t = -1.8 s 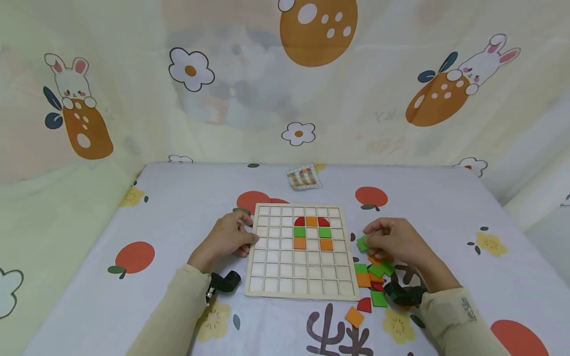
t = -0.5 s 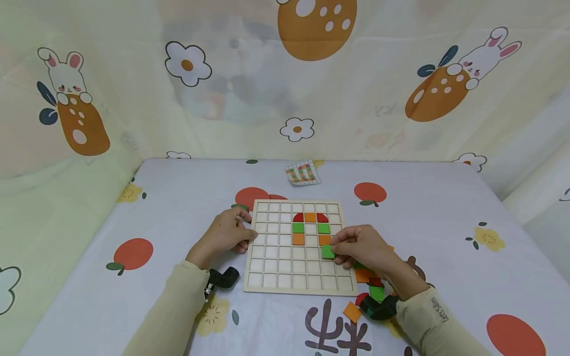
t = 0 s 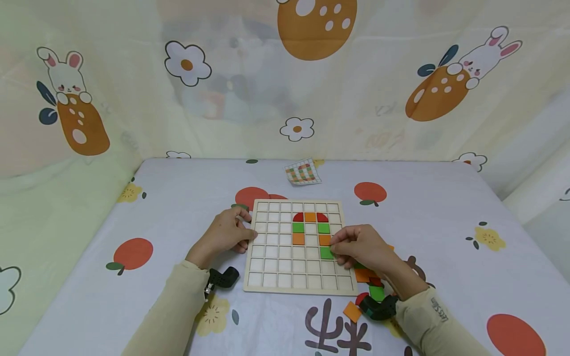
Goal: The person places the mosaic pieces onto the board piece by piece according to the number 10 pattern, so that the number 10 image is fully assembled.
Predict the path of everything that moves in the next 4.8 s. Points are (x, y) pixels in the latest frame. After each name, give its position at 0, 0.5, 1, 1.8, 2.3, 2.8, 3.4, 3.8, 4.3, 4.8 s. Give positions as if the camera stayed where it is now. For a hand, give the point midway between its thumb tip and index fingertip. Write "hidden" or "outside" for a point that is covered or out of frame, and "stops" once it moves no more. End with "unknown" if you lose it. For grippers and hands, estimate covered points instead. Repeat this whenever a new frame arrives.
green square tile: (385, 262) (385, 262) (385, 262) (383, 259) (355, 241) (316, 245) (301, 249) stops
right hand: (339, 244) (367, 230) (392, 260) (392, 253) (363, 235) (325, 240) (313, 242) (311, 243) (314, 241) (374, 240)

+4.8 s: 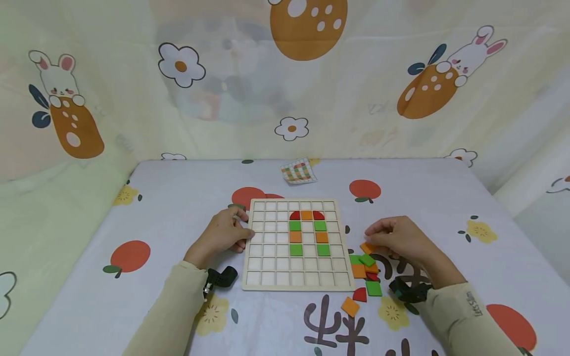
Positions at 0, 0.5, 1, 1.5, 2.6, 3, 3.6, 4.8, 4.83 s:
orange square tile: (384, 243) (385, 242) (366, 237) (328, 250) (311, 261) stops
right hand: (370, 236) (390, 242) (373, 232) (338, 243) (321, 253) (320, 254) (370, 264) (376, 278) (376, 277)

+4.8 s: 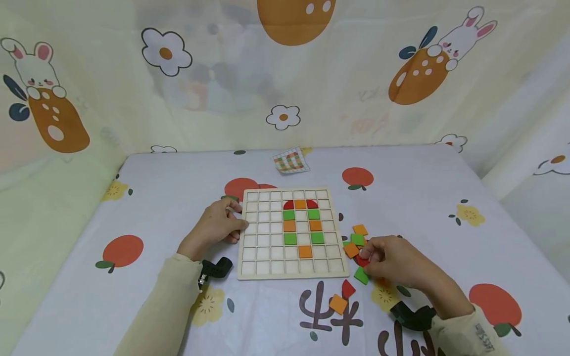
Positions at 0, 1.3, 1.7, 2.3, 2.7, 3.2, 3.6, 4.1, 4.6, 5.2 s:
red quarter-circle tile: (362, 260) (353, 253) (312, 247) (296, 249) (293, 250) stops
red quarter-circle tile: (347, 290) (347, 290) (347, 290) (347, 290) (347, 290) (347, 290) (347, 290) (346, 287) (341, 289) (336, 292)
right hand: (370, 263) (359, 248) (323, 241) (306, 241) (302, 243) (302, 244) (325, 248) (354, 285) (350, 288) (344, 294)

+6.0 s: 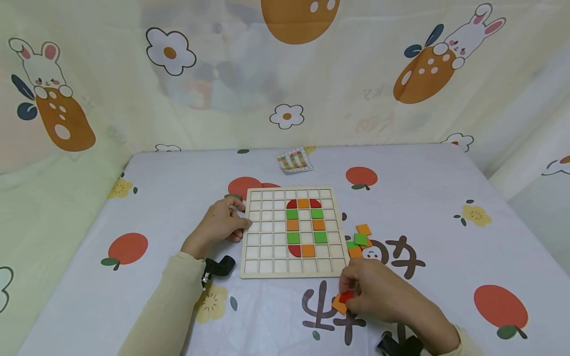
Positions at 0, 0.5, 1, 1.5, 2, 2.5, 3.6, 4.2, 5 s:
red quarter-circle tile: (346, 296) (343, 296) (348, 295) (334, 254) (326, 246) (325, 246) (322, 250) stops
orange square tile: (363, 229) (363, 229) (363, 229) (363, 229) hidden hidden (362, 229) (362, 229) (327, 213)
right hand: (349, 298) (350, 293) (356, 291) (342, 251) (336, 242) (335, 241) (367, 224) (368, 228) (336, 206)

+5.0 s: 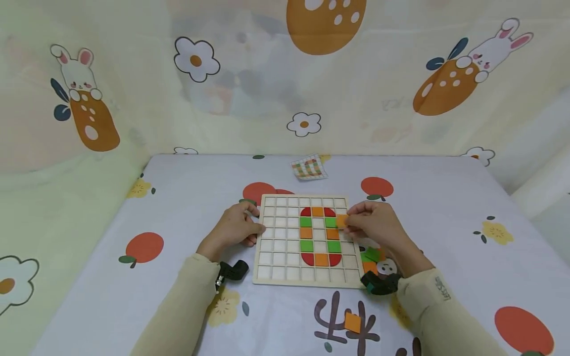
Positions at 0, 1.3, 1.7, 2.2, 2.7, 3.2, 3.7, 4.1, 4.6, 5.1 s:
orange square tile: (342, 222) (270, 211) stops
green square tile: (372, 254) (372, 254) (372, 254) (373, 253) (374, 253) (379, 251) (378, 241) (367, 237) (325, 215) (293, 208)
right hand: (351, 215) (284, 205) (284, 205) (343, 218) (378, 252) (383, 246) (386, 234) (374, 229) (335, 210) (305, 202)

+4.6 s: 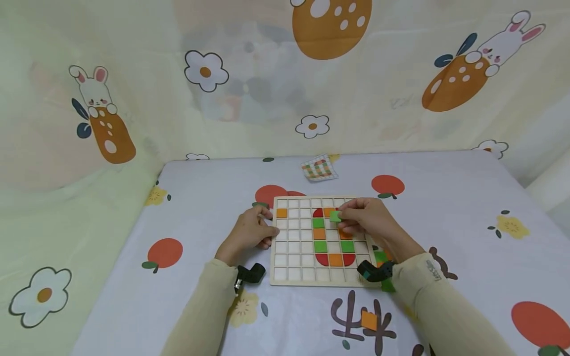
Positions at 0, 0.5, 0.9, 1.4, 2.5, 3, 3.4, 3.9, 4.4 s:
green square tile: (336, 216) (305, 209) (297, 210) stops
orange square tile: (392, 255) (392, 255) (392, 255) (392, 255) (392, 255) (393, 254) (395, 254) (383, 245) (355, 237)
right hand: (345, 210) (316, 203) (308, 203) (305, 206) (383, 231) (397, 254) (397, 252) (388, 239) (363, 230)

